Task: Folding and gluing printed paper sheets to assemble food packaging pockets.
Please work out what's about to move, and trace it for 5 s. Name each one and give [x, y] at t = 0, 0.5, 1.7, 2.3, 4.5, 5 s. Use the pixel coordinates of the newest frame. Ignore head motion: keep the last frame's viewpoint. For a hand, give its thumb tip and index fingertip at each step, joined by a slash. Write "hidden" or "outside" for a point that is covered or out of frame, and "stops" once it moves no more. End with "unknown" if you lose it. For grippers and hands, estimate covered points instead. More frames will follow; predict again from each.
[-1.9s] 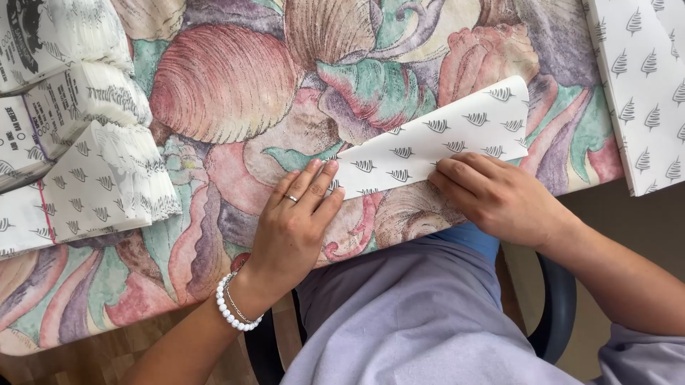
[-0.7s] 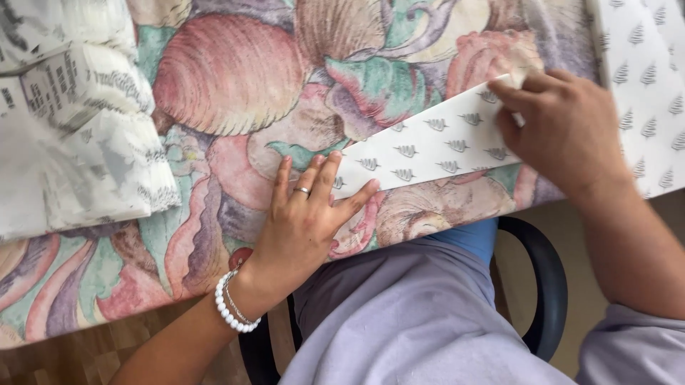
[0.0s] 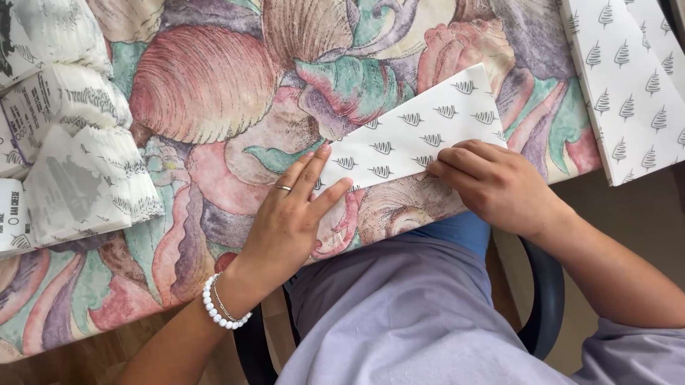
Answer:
folded fern-print paper pocket: [415, 137] [404, 137] [410, 137] [398, 165] hidden hidden
left hand: [298, 208]/[349, 179] [304, 207]/[347, 182] [331, 179]/[329, 146] [337, 163]/[324, 169] [323, 47]/[299, 16] [287, 18]/outside
right hand: [446, 169]/[432, 166] [404, 133]/[397, 110] [432, 173]/[425, 146] [378, 149]/[396, 143] outside outside

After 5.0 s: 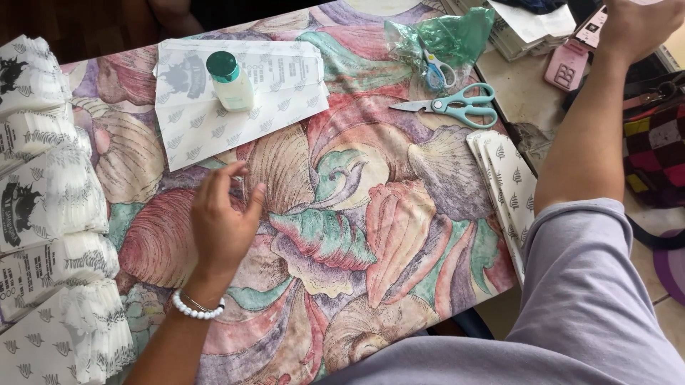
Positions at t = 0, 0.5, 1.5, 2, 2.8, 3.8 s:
bunch of printed paper sheets: [242, 101] [242, 101] [242, 90] [242, 93] [233, 126] [240, 203]
glue bottle with green cap: [230, 83] [230, 83] [230, 83] [230, 83] [225, 112] [216, 108]
left hand: [261, 185]/[245, 167] [217, 159]/[226, 142] [186, 147]/[198, 152] [206, 150]/[191, 138] [113, 133]/[135, 167] [147, 263]/[134, 228]

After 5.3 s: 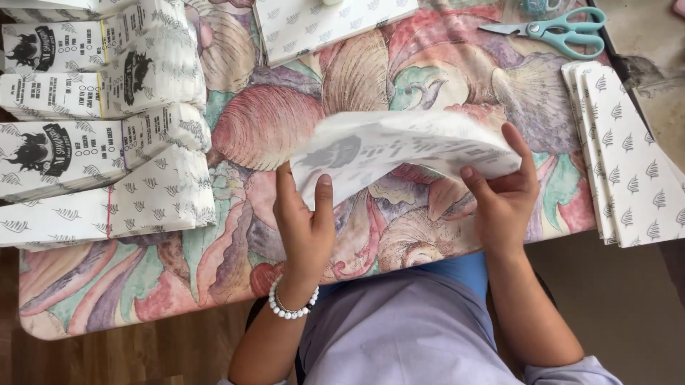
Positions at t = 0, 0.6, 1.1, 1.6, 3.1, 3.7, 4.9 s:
bunch of printed paper sheets: [401, 148] [397, 165] [399, 175] [384, 137] [391, 187] [393, 191] [384, 184]
left hand: [320, 178]/[309, 158] [317, 173]/[316, 158] [315, 175]/[317, 165] [302, 166]/[299, 166] [311, 186]/[300, 165] [324, 191]/[313, 184] [310, 186]/[292, 172]
right hand: [464, 169]/[516, 126] [463, 169]/[517, 125] [464, 168]/[517, 125] [458, 160]/[497, 119] [457, 172]/[476, 153] [436, 179]/[460, 169] [435, 177]/[458, 147]

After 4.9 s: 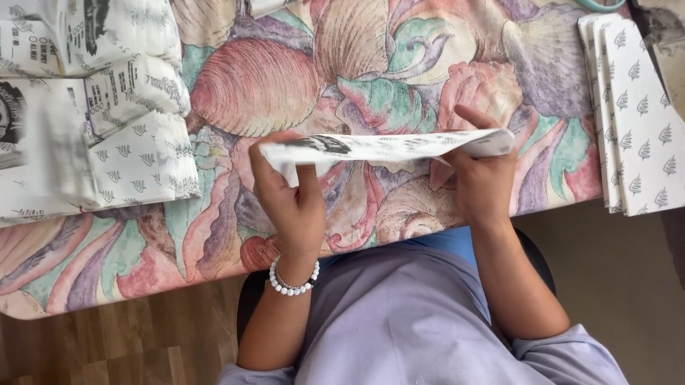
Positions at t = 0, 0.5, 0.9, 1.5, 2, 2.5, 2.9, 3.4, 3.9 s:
bunch of printed paper sheets: [385, 148] [383, 130] [383, 124] [372, 137] [376, 141] [389, 122] [399, 136] [383, 129] [366, 134]
left hand: [304, 150]/[284, 133] [304, 130]/[296, 120] [288, 122]/[284, 122] [273, 129]/[279, 121] [282, 131]/[278, 136] [309, 125]/[304, 129] [307, 154]/[309, 139] [310, 133]/[302, 132] [312, 138]/[305, 121]
right hand: [440, 141]/[466, 108] [440, 133]/[464, 106] [471, 119]/[523, 86] [457, 125]/[511, 76] [452, 123]/[525, 70] [459, 110]/[497, 95] [458, 131]/[503, 106] [446, 129]/[516, 78] [415, 63]/[417, 58]

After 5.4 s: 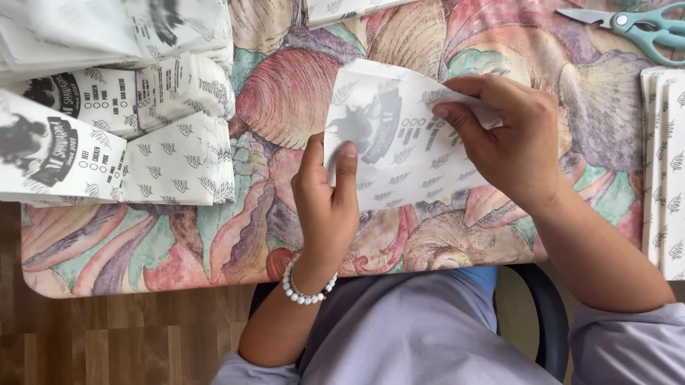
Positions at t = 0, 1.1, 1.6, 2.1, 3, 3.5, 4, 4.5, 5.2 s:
bunch of printed paper sheets: [409, 139] [432, 188] [431, 186] [430, 187] [428, 189] [429, 190] [428, 189] [430, 194] [433, 195]
left hand: [351, 149]/[348, 136] [355, 139]/[334, 103] [369, 120]/[367, 129] [363, 119]/[367, 125] [372, 132]/[379, 128] [367, 128]/[365, 138] [358, 130]/[353, 141] [365, 143]/[390, 123] [356, 155]/[403, 122]
right hand: [440, 105]/[451, 86] [426, 120]/[421, 117] [421, 124]/[415, 120] [429, 130]/[407, 123] [423, 129]/[406, 132] [421, 133]/[403, 136] [423, 133]/[396, 135] [426, 130]/[403, 134] [492, 142]/[439, 126]

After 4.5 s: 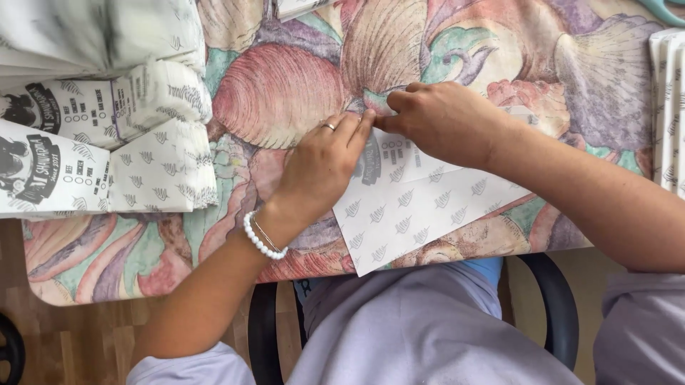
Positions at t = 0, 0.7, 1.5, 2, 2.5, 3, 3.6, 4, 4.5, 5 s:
bunch of printed paper sheets: [417, 187] [422, 187] [426, 185] [426, 184] [427, 186] [420, 187] [423, 190] [429, 184] [459, 155] [427, 15]
left hand: [346, 138]/[370, 115] [340, 150]/[385, 113] [358, 151]/[388, 115] [362, 157]/[395, 115] [369, 154]/[395, 115] [369, 155]/[394, 117] [358, 152]/[382, 119] [377, 140]/[386, 115] [442, 126]/[438, 111] [365, 71]/[366, 69]
right hand: [410, 120]/[387, 125] [484, 128]/[426, 114] [490, 128]/[453, 114] [495, 130]/[442, 114] [495, 133]/[455, 116] [447, 127]/[438, 122] [424, 132]/[413, 131] [509, 130]/[498, 127] [573, 141]/[631, 81] [490, 71]/[504, 11]

